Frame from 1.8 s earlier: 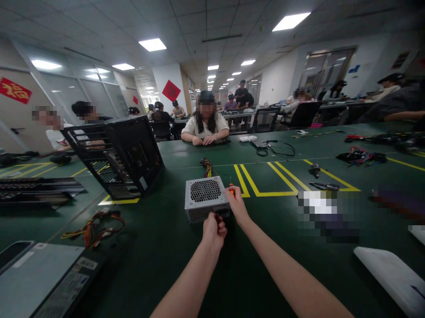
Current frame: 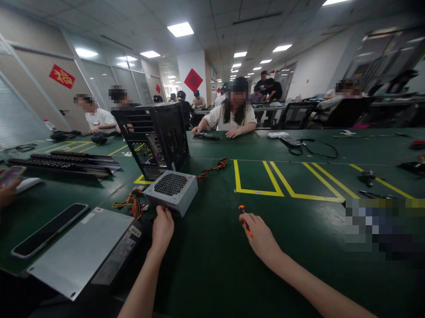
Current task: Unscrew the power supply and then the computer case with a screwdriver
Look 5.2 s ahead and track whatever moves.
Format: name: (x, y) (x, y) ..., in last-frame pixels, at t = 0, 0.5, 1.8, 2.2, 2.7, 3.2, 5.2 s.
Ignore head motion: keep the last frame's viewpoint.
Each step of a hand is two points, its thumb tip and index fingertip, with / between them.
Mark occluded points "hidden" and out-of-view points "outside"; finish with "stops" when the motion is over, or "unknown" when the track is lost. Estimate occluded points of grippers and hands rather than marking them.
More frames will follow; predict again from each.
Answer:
orange and black screwdriver: (244, 221) (200, 201) (161, 101) (168, 94) (194, 95) (220, 90) (315, 206)
small grey power supply with fan grille: (171, 192) (172, 191) (170, 189) (172, 189) (172, 189) (176, 188) (174, 180)
black computer case: (155, 140) (155, 140) (161, 136) (169, 138) (188, 136) (212, 136) (295, 158)
left hand: (168, 209)/(168, 210) (167, 207)/(167, 213) (167, 205)/(168, 209) (167, 205)/(170, 210) (169, 207)/(169, 211) (171, 206)/(171, 209) (253, 201)/(254, 192)
right hand: (246, 228)/(239, 221) (203, 209)/(197, 203) (164, 112)/(156, 104) (176, 113)/(168, 104) (201, 112)/(194, 105) (228, 110)/(223, 107) (312, 193)/(313, 196)

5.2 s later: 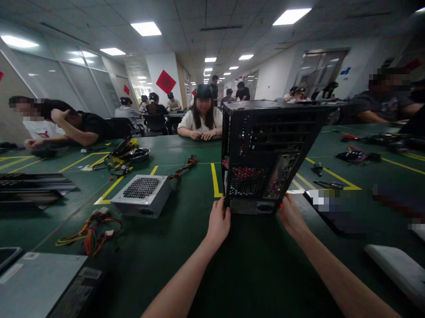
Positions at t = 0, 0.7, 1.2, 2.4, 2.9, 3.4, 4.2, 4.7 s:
orange and black screwdriver: (282, 204) (267, 229) (271, 222) (273, 219) (274, 218) (274, 219) (275, 221) (277, 221)
black computer case: (262, 159) (244, 179) (240, 181) (250, 176) stops
left hand: (228, 207)/(229, 198) (203, 240)/(203, 222) (206, 230)/(207, 223) (142, 214)/(140, 214) unknown
right hand: (278, 192)/(279, 194) (269, 218)/(264, 221) (261, 228)/(267, 222) (266, 222)/(266, 221) (266, 220)/(267, 220) (268, 220)/(268, 220) (267, 224)/(268, 222) (268, 224)/(268, 221)

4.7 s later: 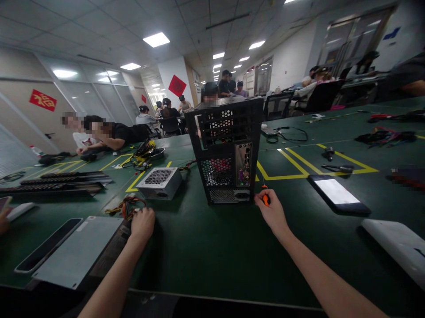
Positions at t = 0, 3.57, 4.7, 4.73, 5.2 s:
orange and black screwdriver: (266, 196) (264, 200) (178, 229) (179, 232) (261, 212)
large grey power supply with label: (85, 250) (85, 250) (83, 243) (83, 242) (95, 231)
left hand: (149, 215)/(152, 213) (184, 205)/(186, 199) (97, 259)/(78, 249) (96, 259)/(77, 248) (175, 219)/(177, 207)
right hand: (257, 199)/(259, 197) (260, 209)/(260, 201) (179, 239)/(173, 235) (181, 242)/(175, 238) (252, 217)/(251, 211)

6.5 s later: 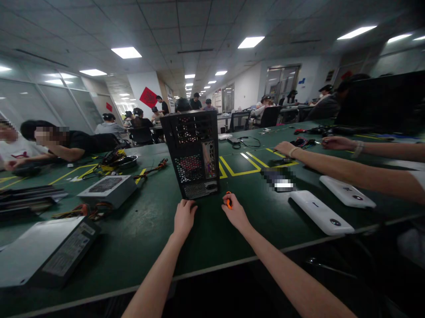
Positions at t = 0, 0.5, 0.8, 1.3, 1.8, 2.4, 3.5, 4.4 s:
orange and black screwdriver: (228, 201) (224, 211) (225, 211) (222, 191) (225, 191) (223, 193) (220, 225) (220, 227)
left hand: (195, 206)/(195, 204) (198, 208)/(201, 207) (192, 205)/(194, 204) (182, 200)/(184, 200) (180, 200)/(182, 199) (182, 202)/(183, 201) (206, 196)/(207, 193) (205, 196)/(207, 191)
right hand: (225, 206)/(224, 200) (222, 217)/(219, 211) (222, 219)/(220, 211) (219, 198)/(219, 190) (222, 196)/(222, 191) (220, 199)/(220, 194) (220, 233)/(220, 221) (220, 235)/(220, 221)

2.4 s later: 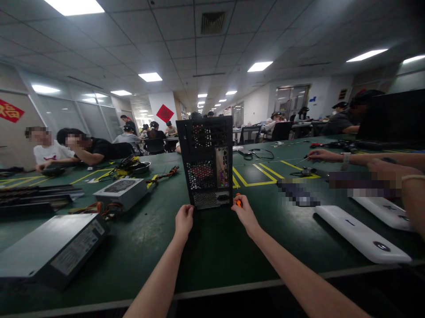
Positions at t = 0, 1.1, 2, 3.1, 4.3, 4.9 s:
orange and black screwdriver: (238, 201) (238, 235) (237, 238) (243, 229) (244, 233) (247, 230)
left hand: (193, 209)/(194, 208) (220, 202)/(221, 200) (219, 203)/(221, 197) (225, 205)/(226, 202) (225, 205)/(225, 205) (233, 198)/(233, 202)
right hand: (235, 208)/(235, 202) (238, 245)/(237, 231) (238, 247)/(237, 231) (243, 233)/(242, 230) (245, 238)/(244, 234) (244, 222)/(244, 227)

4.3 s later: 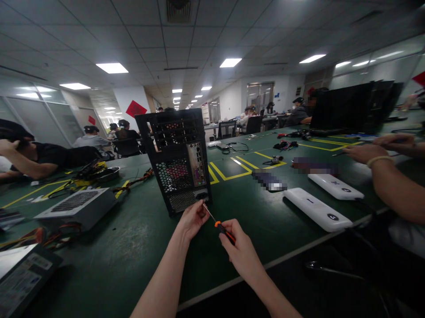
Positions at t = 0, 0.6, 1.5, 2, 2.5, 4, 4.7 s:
orange and black screwdriver: (221, 229) (225, 224) (221, 224) (220, 223) (221, 222) (222, 213) (220, 212)
left hand: (203, 202)/(203, 203) (210, 194)/(211, 198) (205, 201)/(207, 199) stops
right hand: (223, 234)/(222, 230) (222, 218)/(222, 222) (217, 214)/(216, 218) (217, 212)/(216, 217) (216, 218)/(219, 214) (223, 216)/(218, 214) (223, 221)/(217, 213)

